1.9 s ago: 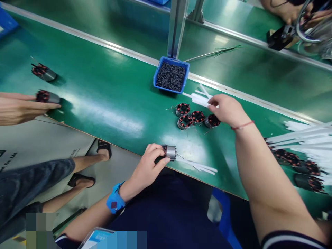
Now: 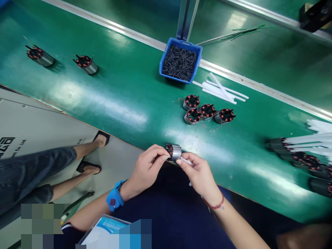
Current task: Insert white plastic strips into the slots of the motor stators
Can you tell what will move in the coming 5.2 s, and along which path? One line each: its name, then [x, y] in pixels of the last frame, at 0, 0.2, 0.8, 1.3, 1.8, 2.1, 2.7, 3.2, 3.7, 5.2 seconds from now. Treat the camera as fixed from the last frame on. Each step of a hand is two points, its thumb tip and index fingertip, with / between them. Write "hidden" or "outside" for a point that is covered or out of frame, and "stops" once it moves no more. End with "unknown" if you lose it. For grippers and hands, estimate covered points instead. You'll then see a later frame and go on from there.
motor stator with copper windings: [174, 152] [174, 152] [172, 153] [173, 150] [173, 153] [175, 153] [173, 157] [176, 151] [176, 154] [181, 157]
white plastic strip: [186, 161] [185, 161] [185, 171] hidden hidden hidden hidden hidden hidden hidden
white plastic strip: hidden hidden hidden [216, 88] [218, 129] [194, 156] [184, 161] [185, 163] [191, 171] hidden
left hand: [165, 155]/[168, 158] [166, 157]/[166, 154] [171, 161]/[170, 159] [172, 154]/[172, 154] [167, 159]/[167, 158] [167, 159]/[167, 156] [162, 158]/[167, 160] [172, 160]/[171, 154] [174, 160]/[174, 157] [164, 161]/[176, 157]
right hand: [177, 160]/[177, 161] [177, 160]/[176, 163] [180, 165]/[171, 156] [222, 93]/[219, 90] [225, 131]/[215, 125] [201, 160]/[192, 157] [176, 163]/[176, 163] [178, 162]/[180, 165] [193, 173]/[180, 160] [187, 163]/[180, 164]

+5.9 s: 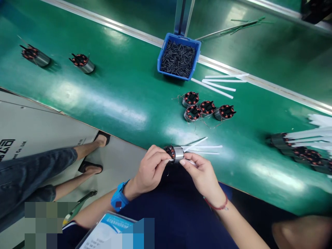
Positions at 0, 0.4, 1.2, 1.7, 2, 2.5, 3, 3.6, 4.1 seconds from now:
motor stator with copper windings: [176, 154] [174, 153] [212, 161] [277, 145] stops
motor stator with copper windings: [192, 113] [192, 113] [192, 113] [191, 115] [183, 143] [178, 143] [179, 144] [181, 145] [183, 148]
white plastic strip: [204, 85] [204, 85] [204, 85] [204, 85] [210, 85] [202, 139] [203, 154] [192, 152] [196, 158]
left hand: [167, 160]/[171, 161] [174, 161]/[173, 159] [205, 156]/[208, 156] [188, 126]/[192, 122] [185, 147]/[185, 147] [176, 147]/[175, 136] [177, 149]/[173, 139] [171, 149]/[177, 146] [172, 149]/[179, 151]
right hand: [181, 160]/[179, 160] [181, 162]/[174, 158] [207, 169]/[217, 154] [258, 125]/[283, 104] [219, 91]/[218, 89] [220, 141]/[211, 137] [214, 159]/[205, 156] [188, 154]/[181, 151] [186, 154]/[185, 156]

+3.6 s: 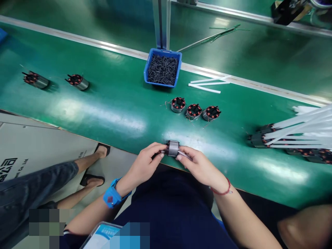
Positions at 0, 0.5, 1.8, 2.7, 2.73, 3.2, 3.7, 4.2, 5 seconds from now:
motor stator with copper windings: [172, 148] [173, 151] [170, 145] [167, 148] [168, 147] [168, 148] [170, 152] [172, 151] [166, 152]
white plastic strip: [183, 154] [185, 160] [197, 162] [185, 150] [185, 149] hidden hidden hidden hidden
white plastic strip: [205, 89] [205, 89] [205, 89] [187, 146] [186, 145] [176, 147] [182, 156] [181, 159] hidden
left hand: [162, 153]/[168, 149] [163, 153]/[169, 154] [168, 153]/[169, 150] [161, 157]/[164, 154] [161, 157]/[163, 153] [160, 153]/[163, 149] [162, 157]/[166, 159] [171, 157]/[170, 155] [163, 157]/[164, 157]
right hand: [178, 156]/[172, 154] [176, 157]/[177, 158] [212, 90]/[211, 85] [194, 149]/[188, 148] [193, 147]/[186, 147] [176, 148]/[176, 154] [174, 158]/[173, 157] [179, 159]/[172, 157] [208, 90]/[205, 89]

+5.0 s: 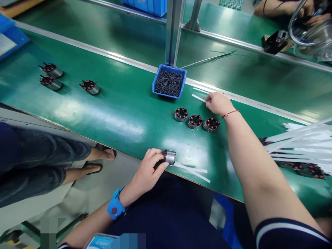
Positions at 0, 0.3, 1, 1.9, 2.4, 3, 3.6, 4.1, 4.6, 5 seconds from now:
motor stator with copper windings: [169, 158] [170, 158] [169, 158] [171, 156] [170, 157] [172, 160] [173, 161] [175, 162] [175, 161] [173, 162]
white plastic strip: [205, 100] [213, 120] [177, 164] [179, 166] [180, 166] hidden hidden hidden hidden hidden
white plastic strip: hidden [212, 96] [212, 96] [212, 96] [212, 96] [209, 104] [188, 166] [183, 168] [186, 167] [183, 169]
left hand: [165, 162]/[166, 163] [166, 163]/[166, 162] [162, 164]/[166, 159] [166, 162]/[167, 160] [167, 163]/[167, 161] [167, 164]/[167, 162] [169, 166]/[170, 161] [165, 164]/[172, 164] [166, 165]/[171, 168] [164, 169]/[170, 172]
right hand: [208, 103]/[206, 102] [212, 125]/[205, 123] [175, 161]/[173, 167] [178, 163]/[174, 165] [188, 164]/[179, 155] [208, 101]/[206, 101] [193, 169]/[185, 166] [178, 173]/[176, 173] [179, 169]/[176, 166] [176, 170]/[174, 168]

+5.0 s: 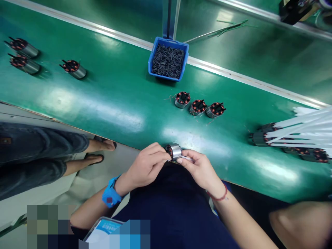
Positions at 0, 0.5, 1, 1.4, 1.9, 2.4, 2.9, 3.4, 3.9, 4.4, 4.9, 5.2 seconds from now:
motor stator with copper windings: [174, 151] [175, 148] [175, 148] [189, 141] [191, 143] [192, 143] [191, 145] [189, 145] [189, 146] [189, 146] [190, 147] [190, 149]
bunch of white plastic strips: hidden hidden hidden outside outside outside [202, 78] [203, 87] [209, 89] stops
white plastic strip: hidden hidden hidden hidden hidden hidden hidden hidden [228, 140] [200, 147] [201, 155] [201, 155]
left hand: [164, 159]/[171, 162] [171, 156]/[171, 154] [174, 155]/[173, 152] [186, 148]/[185, 144] [186, 149]/[187, 147] [187, 149]/[187, 146] [187, 151]/[188, 150] [186, 150]/[185, 150] [186, 151]/[186, 148] [186, 153]/[186, 149] [181, 152]/[187, 151] [183, 150]/[185, 153]
right hand: [178, 159]/[175, 158] [182, 159]/[179, 157] [229, 161]/[221, 145] outside [325, 129]/outside outside [206, 84]/[207, 75] [206, 80]/[201, 80] [233, 138]/[217, 135] [201, 155]/[193, 152] [202, 156]/[196, 156] [195, 157]/[191, 154]

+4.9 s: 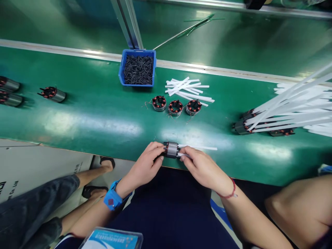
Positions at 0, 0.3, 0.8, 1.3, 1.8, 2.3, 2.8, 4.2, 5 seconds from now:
motor stator with copper windings: [172, 149] [172, 150] [168, 149] [167, 148] [165, 152] [165, 153] [168, 153] [166, 153] [160, 145]
white plastic strip: [183, 155] [183, 155] [180, 155] [176, 156] hidden hidden hidden hidden hidden
white plastic strip: hidden hidden hidden hidden [192, 88] [192, 93] [186, 158] [179, 160] [191, 156]
left hand: [163, 155]/[169, 154] [164, 154]/[168, 156] [160, 153]/[163, 158] [166, 156]/[165, 152] [162, 159]/[162, 159] [163, 160]/[164, 160] [162, 159]/[164, 153] [157, 160]/[160, 160] [160, 150]/[161, 148]
right hand: [184, 156]/[178, 157] [176, 158]/[174, 156] [172, 155]/[175, 157] [176, 157]/[168, 153] [193, 93]/[191, 92] [192, 101]/[190, 103] [196, 165]/[187, 159] [171, 160]/[170, 159] [193, 170]/[197, 155]

